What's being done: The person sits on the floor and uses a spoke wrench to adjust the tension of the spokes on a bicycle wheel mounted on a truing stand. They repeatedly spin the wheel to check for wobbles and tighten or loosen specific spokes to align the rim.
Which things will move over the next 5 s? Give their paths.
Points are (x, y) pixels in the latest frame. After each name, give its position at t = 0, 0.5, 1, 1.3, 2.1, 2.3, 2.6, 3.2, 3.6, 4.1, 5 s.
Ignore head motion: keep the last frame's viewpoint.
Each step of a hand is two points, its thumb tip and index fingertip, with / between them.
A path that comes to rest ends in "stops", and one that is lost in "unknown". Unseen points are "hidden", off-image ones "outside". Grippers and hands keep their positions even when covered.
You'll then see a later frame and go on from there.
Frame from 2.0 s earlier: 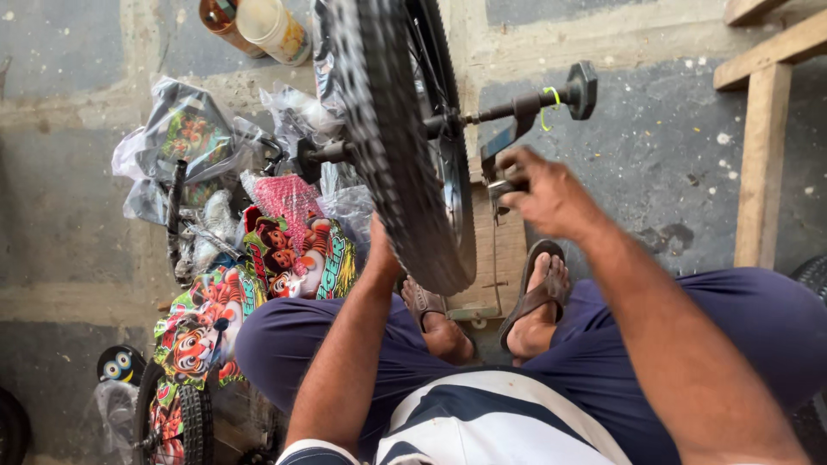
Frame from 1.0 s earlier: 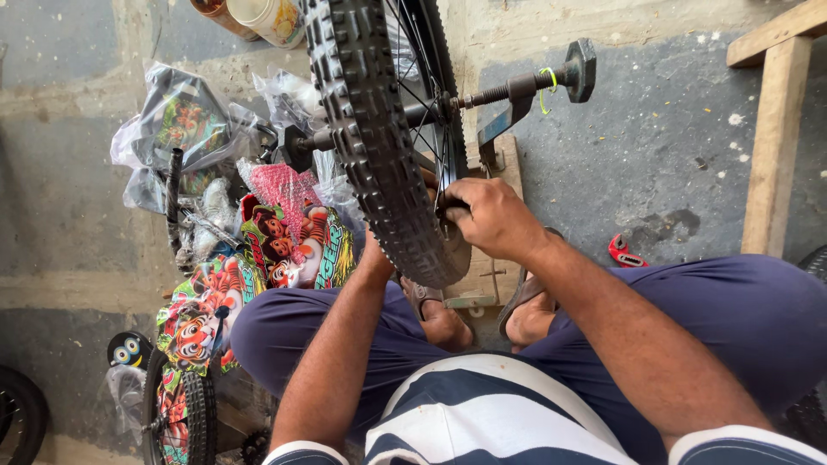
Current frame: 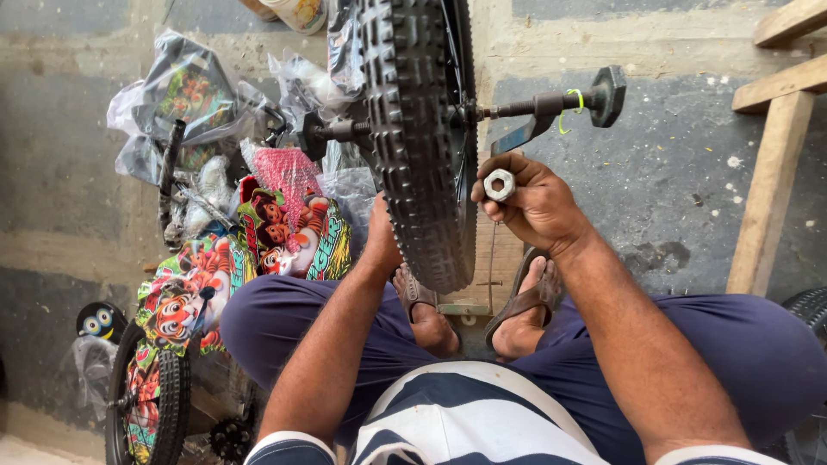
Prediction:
bicycle wheel with knobby black tire: (419, 132) (409, 129) (406, 128) (404, 130) (412, 126) (404, 126) (400, 126) (402, 130) (406, 128) (406, 127) (415, 131)
small round metal spoke wrench: (499, 185) (458, 200) (451, 209) (447, 218) (439, 216) (437, 216) (439, 208) (444, 216) (447, 220) (456, 207) (456, 208)
left hand: (424, 199)/(434, 202) (408, 186)/(425, 182) (439, 209)/(439, 188) (444, 226)/(442, 201) (406, 214)/(413, 200) (423, 206)/(432, 197) (445, 214)/(445, 190) (459, 211)/(440, 195) (444, 189)/(435, 177) (437, 197)/(438, 185) (450, 227)/(450, 201)
right hand: (495, 183)/(486, 173) (467, 196)/(464, 181) (451, 213)/(450, 195) (475, 210)/(475, 186) (473, 281)/(471, 225) (468, 283)/(469, 225) (466, 283)/(466, 230) (476, 246)/(472, 221) (452, 225)/(455, 207) (470, 205)/(455, 189) (484, 209)/(463, 199)

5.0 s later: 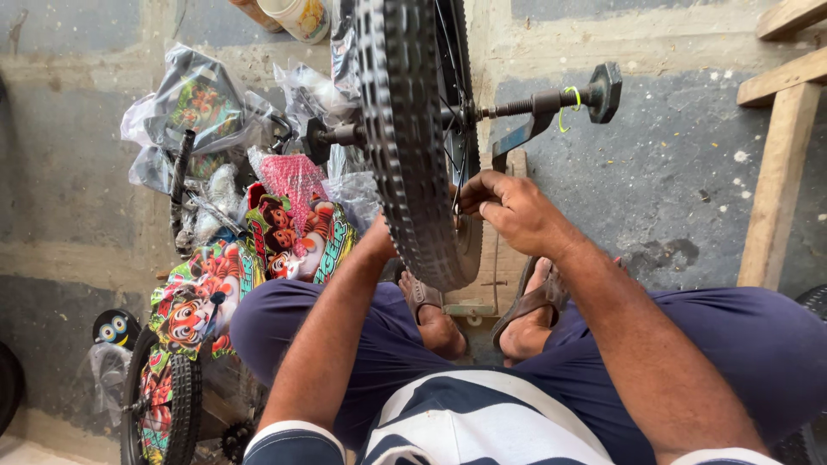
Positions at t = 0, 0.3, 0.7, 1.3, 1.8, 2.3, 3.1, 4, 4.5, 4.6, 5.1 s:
bicycle wheel with knobby black tire: (416, 132) (420, 120) (425, 120) (420, 124) (419, 126) (419, 125) (422, 111) (407, 111) (415, 115) (408, 119) (424, 121)
small round metal spoke wrench: (457, 207) (462, 202) (467, 196) (475, 186) (461, 199) (461, 190) hidden hidden hidden hidden hidden
left hand: (452, 226)/(453, 200) (452, 224)/(456, 208) (446, 225)/(450, 209) (432, 184)/(439, 180) (436, 193)/(440, 189) (408, 188)/(413, 177) (369, 242)/(408, 184) (320, 135)/(377, 68) (335, 139)/(369, 122) (336, 54)/(350, 23) (380, 223)/(404, 211)
right hand: (485, 207)/(464, 197) (484, 208)/(465, 197) (470, 213)/(461, 188) (472, 200)/(468, 172) (459, 205)/(458, 189) (462, 198)/(459, 188) (485, 149)/(504, 132) (478, 144)/(492, 129) stops

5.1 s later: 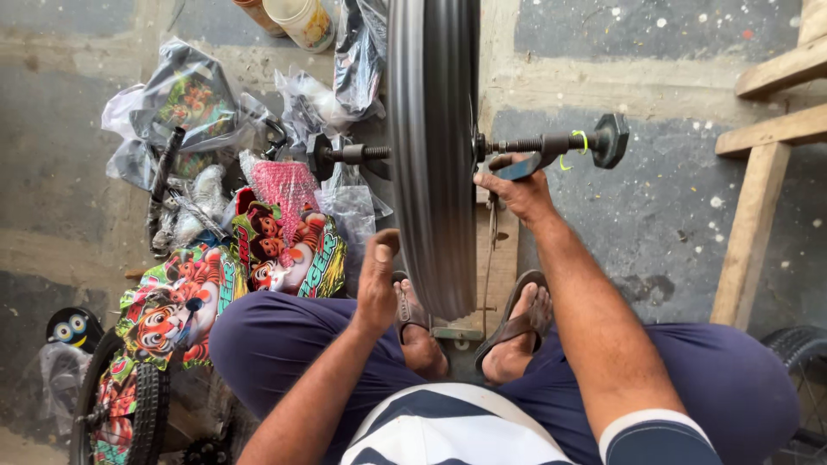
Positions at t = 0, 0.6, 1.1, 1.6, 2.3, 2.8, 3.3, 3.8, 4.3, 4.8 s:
left hand: (384, 246)/(406, 236) (405, 294)/(414, 276) (432, 330)/(417, 281) (469, 334)/(426, 264) (475, 330)/(440, 273) (476, 331)/(442, 276) (475, 334)/(439, 278) (476, 335)/(438, 271) (473, 327)/(447, 289) (426, 240)/(427, 219)
right hand: (477, 178)/(490, 166) (478, 176)/(490, 166) (477, 177)/(490, 167) (477, 177)/(490, 168) (476, 178)/(489, 169) (476, 178)/(489, 169) (476, 179)/(488, 170) (476, 179)/(488, 170) (476, 179)/(488, 171) (511, 215)/(506, 203)

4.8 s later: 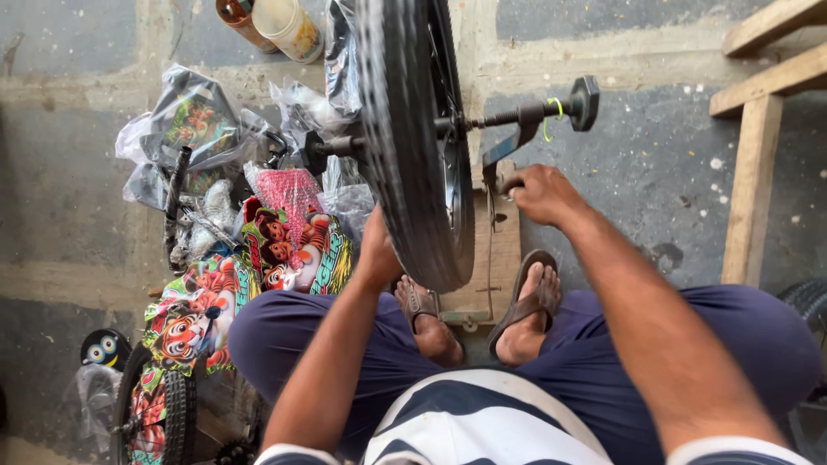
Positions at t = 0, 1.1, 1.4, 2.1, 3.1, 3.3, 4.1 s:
bicycle wheel with knobby black tire: (413, 136) (413, 134) (414, 131) (411, 144) (422, 107) (419, 113) (413, 113)
small round metal spoke wrench: (505, 187) (455, 199) (455, 197) (451, 213) hidden hidden (455, 206)
left hand: (420, 224)/(420, 203) (450, 211)/(448, 172) (432, 207)/(437, 197) (414, 212)/(423, 206) (428, 222)/(439, 215) (425, 213)/(434, 204) (448, 210)/(457, 187)
right hand: (507, 193)/(501, 182) (454, 203)/(446, 192) (440, 201)/(459, 195) (457, 222)/(445, 206) (461, 277)/(462, 225) (469, 260)/(472, 210) (466, 265)/(474, 209)

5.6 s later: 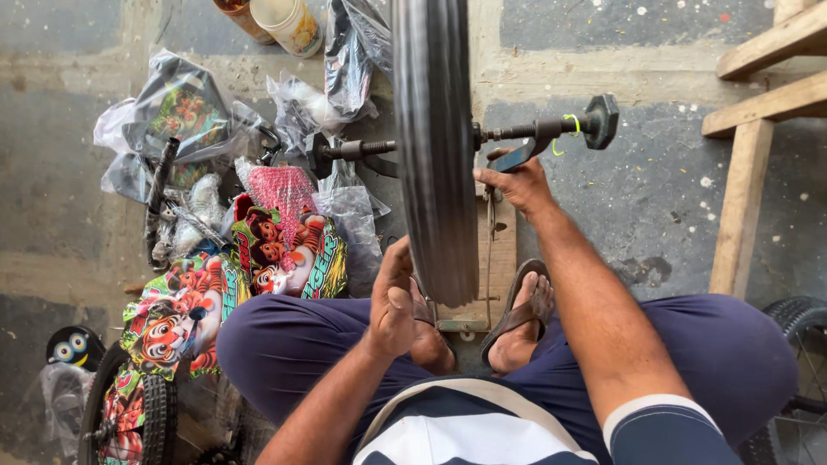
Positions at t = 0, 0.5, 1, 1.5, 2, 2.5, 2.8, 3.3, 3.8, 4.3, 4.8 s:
left hand: (392, 294)/(419, 229) (352, 112)/(382, 71) (353, 227)/(411, 165) (355, 96)/(383, 74) (381, 241)/(397, 233) (400, 287)/(410, 272) (405, 301)/(415, 281) (424, 321)/(419, 281) (457, 339)/(419, 268) (480, 312)/(441, 258) (473, 313)/(432, 255)

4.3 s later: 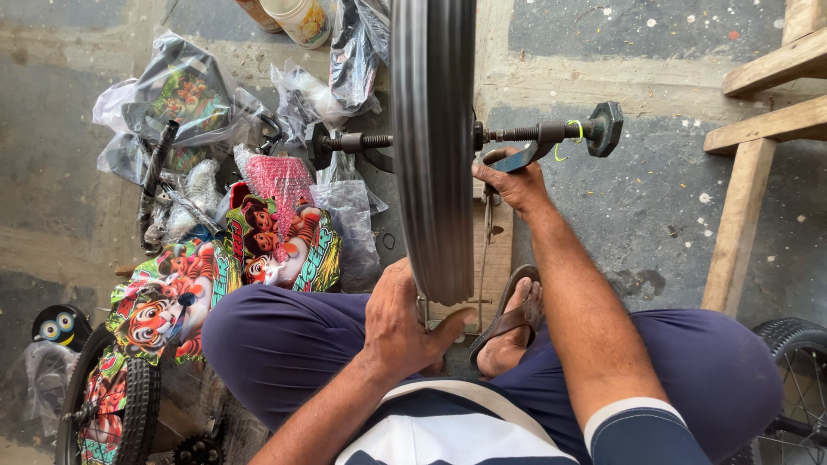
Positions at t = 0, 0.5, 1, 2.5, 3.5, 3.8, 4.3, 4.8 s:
bicycle wheel with knobby black tire: (433, 142) (434, 143) (435, 144) (417, 151) stops
left hand: (471, 315)/(435, 259) (465, 316)/(427, 255) (465, 320)/(428, 254) (445, 229)/(447, 186) (441, 232)/(447, 216) (447, 229)/(451, 217) (450, 232)/(448, 189) (412, 211)/(418, 211)
right hand: (473, 169)/(484, 163) (473, 170)/(484, 164) (473, 170)/(484, 164) (459, 216)/(455, 203) (463, 220)/(462, 209) (462, 220)/(464, 205) (448, 223)/(455, 212) (465, 218)/(463, 205)

